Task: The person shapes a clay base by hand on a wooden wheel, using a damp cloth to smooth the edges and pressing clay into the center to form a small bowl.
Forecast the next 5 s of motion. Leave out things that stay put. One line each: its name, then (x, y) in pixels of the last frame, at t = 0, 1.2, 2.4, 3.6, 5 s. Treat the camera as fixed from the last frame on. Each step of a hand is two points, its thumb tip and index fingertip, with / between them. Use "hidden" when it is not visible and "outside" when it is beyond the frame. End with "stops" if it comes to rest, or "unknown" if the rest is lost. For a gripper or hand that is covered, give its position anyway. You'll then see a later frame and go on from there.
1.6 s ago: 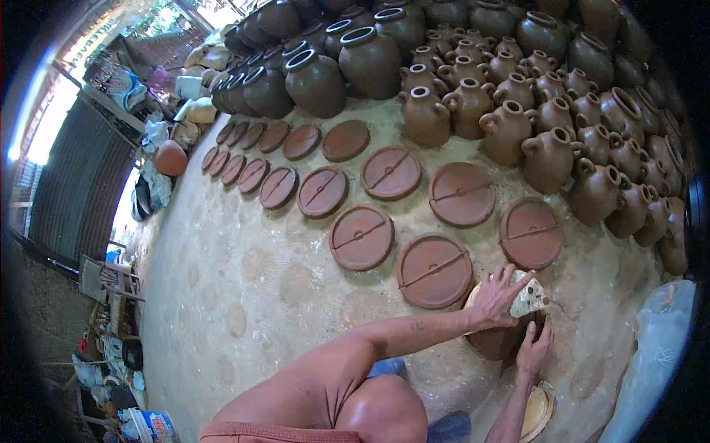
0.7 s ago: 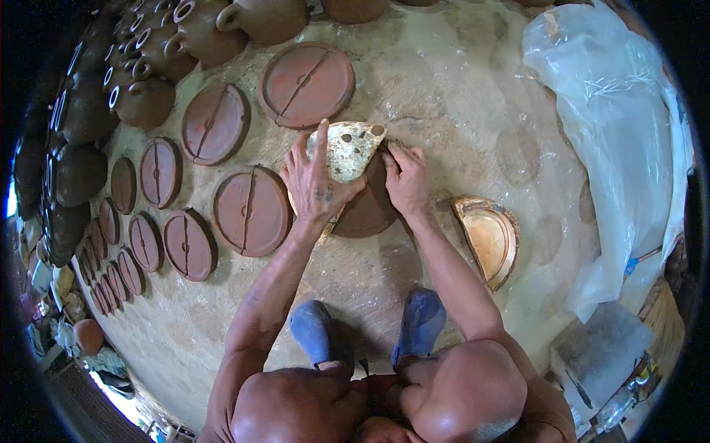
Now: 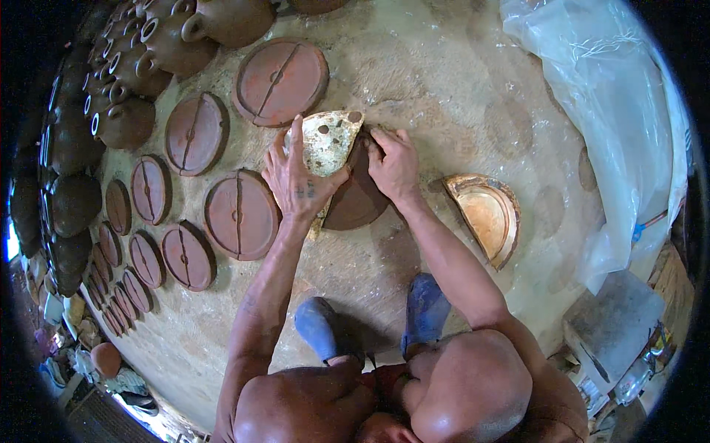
semicircular plaster mold half: (325, 150) (321, 159) (323, 157) (344, 262) (424, 397)
left hand: (341, 171)/(299, 116) (340, 170)/(318, 127) (340, 170)/(315, 131) (326, 236)/(346, 230) (346, 280)/(344, 257)
right hand: (372, 144)/(371, 132) (355, 201)/(359, 177) (364, 160)/(365, 133) (386, 250)/(393, 207) (507, 270)/(520, 264)

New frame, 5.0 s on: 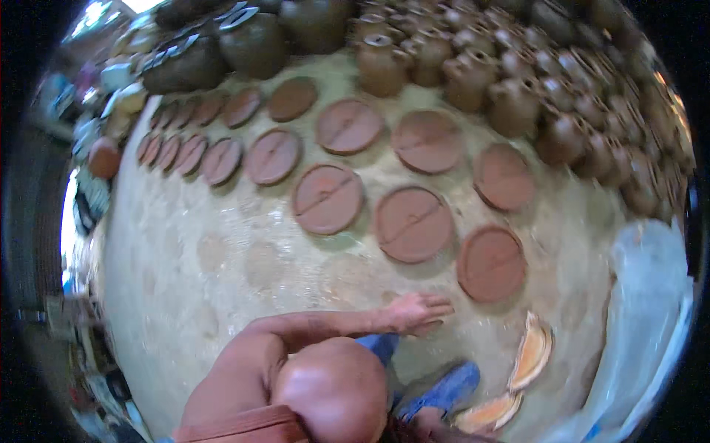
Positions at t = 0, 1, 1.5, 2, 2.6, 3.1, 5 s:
left hand: (438, 325)/(453, 309) (115, 197)/(98, 180) (140, 194)/(120, 176) (167, 190)/(143, 170) (194, 187)/(169, 163) (216, 190)/(193, 160) (443, 234)/(469, 172)
right hand: (502, 404)/(511, 406) (483, 349)/(483, 342) (481, 347)/(482, 341) stops

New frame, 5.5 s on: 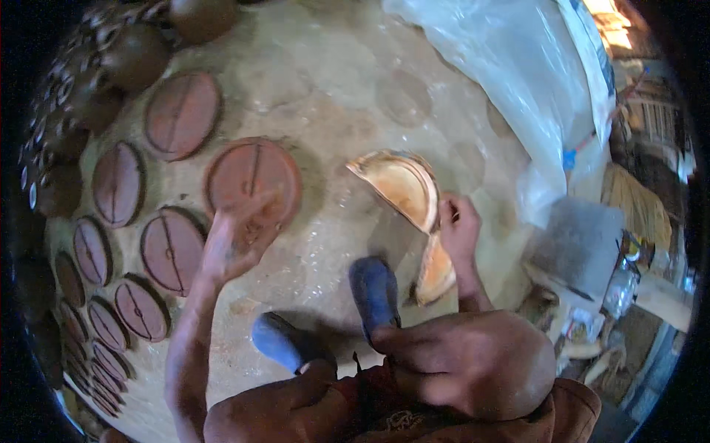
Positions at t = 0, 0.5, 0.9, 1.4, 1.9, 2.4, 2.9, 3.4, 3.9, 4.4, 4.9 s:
semicircular plaster mold half: (435, 269) (429, 266) (446, 326) outside outside outside outside (549, 431) outside (451, 427) (455, 424)
semicircular plaster mold half: (399, 188) (393, 191) (312, 268) hidden hidden outside outside outside outside (432, 437) (443, 432)
left hand: (272, 227)/(279, 188) (378, 164)/(386, 148) (284, 257)/(272, 227) outside/(124, 393) unknown
right hand: (441, 207)/(446, 200) (440, 262)/(448, 255) (469, 334)/(475, 325) outside outside outside outside (551, 426)/(554, 422) (510, 433)/(515, 428) (452, 401)/(454, 396) (450, 393)/(451, 387)

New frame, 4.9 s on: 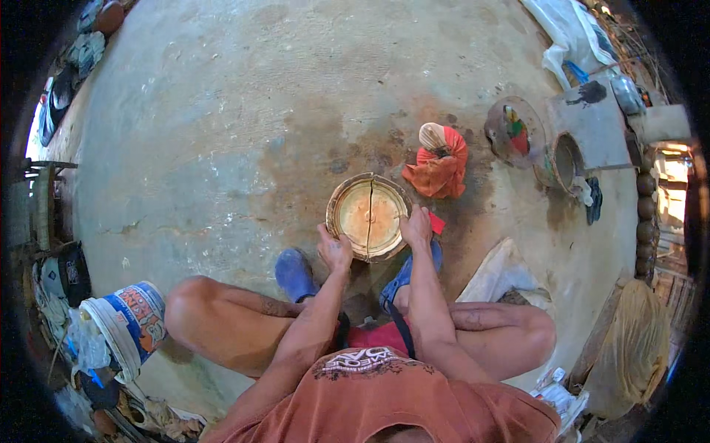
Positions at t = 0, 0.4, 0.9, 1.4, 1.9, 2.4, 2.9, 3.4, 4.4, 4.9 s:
semicircular plaster mold half: (388, 217) (393, 235) (395, 249) (395, 249) (391, 228) (392, 226) (393, 228) (394, 228) (389, 252) (389, 252)
semicircular plaster mold half: (349, 216) (353, 230) (354, 239) (354, 239) (354, 225) stops
orange tied cloth bundle: (438, 162) (438, 162) (438, 162) (438, 162) (438, 162) (438, 162) (438, 162) (438, 162) (439, 160) (419, 215)
left hand: (341, 235)/(327, 226) (347, 237)/(330, 229) (333, 195)/(321, 178) (316, 156)/(317, 119) (371, 193)/(379, 178) (371, 192)/(385, 181) (369, 193)/(381, 182) (373, 190)/(385, 180) (378, 179)/(380, 183) (379, 175)/(383, 183)
right hand: (402, 217)/(413, 208) (405, 214)/(415, 208) (425, 198)/(433, 191) (519, 168)/(523, 150) (404, 215)/(414, 199) (404, 214)/(413, 198) (404, 214)/(412, 200) (405, 212)/(413, 204) (435, 159)/(450, 152) (430, 220)/(431, 207)

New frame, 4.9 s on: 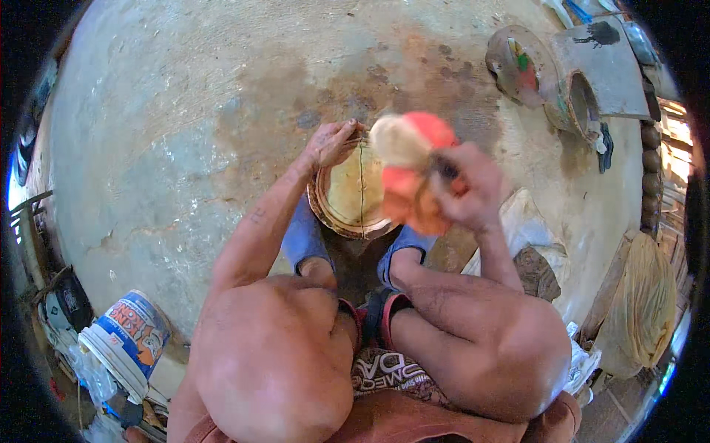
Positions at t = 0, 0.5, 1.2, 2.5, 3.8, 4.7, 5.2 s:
semicircular plaster mold half: (336, 190) (315, 180) (325, 199) (318, 201) (355, 169) stops
orange tied cloth bundle: (414, 169) (344, 198) (373, 174) (360, 180) (404, 85) stops
left hand: (355, 122)/(363, 132) (344, 117)/(358, 129) (341, 114)/(359, 131) (338, 114)/(357, 132) (297, 117)/(301, 94) (335, 77)/(357, 43) (288, 98)/(314, 58)
right hand: (430, 176)/(430, 158) (356, 211)/(347, 194) (387, 199)/(386, 181) (373, 195)/(372, 178) (540, 257)/(548, 260) (515, 302)/(522, 307) (505, 308)/(514, 316)

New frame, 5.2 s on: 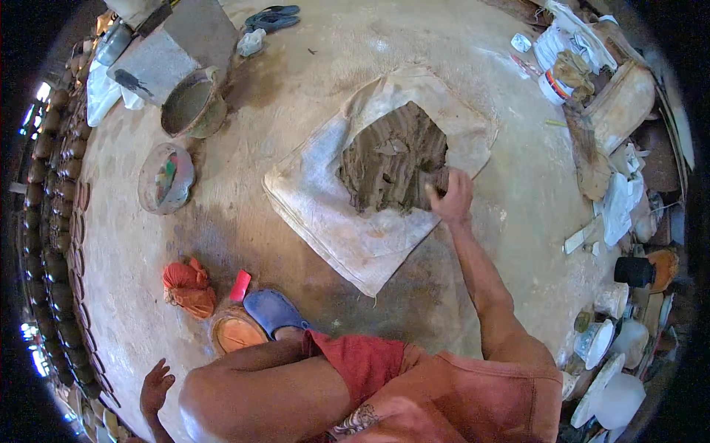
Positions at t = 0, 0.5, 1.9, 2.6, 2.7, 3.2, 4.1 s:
hand-sized lump of clay: (436, 183) (439, 196) (257, 248) (226, 302) (224, 302) (213, 317) (143, 297)
left hand: (172, 380)/(162, 358) (167, 381)/(158, 362) (218, 257)/(240, 231) (230, 314)/(242, 290) (242, 310)/(254, 285) (212, 315)/(223, 288) (129, 328)/(128, 292)
right hand: (433, 186)/(450, 171) (425, 185)/(440, 172) (283, 257)/(285, 227) (384, 170)/(374, 155) (383, 170)/(375, 158) (375, 182)/(377, 171) (98, 271)/(86, 235)

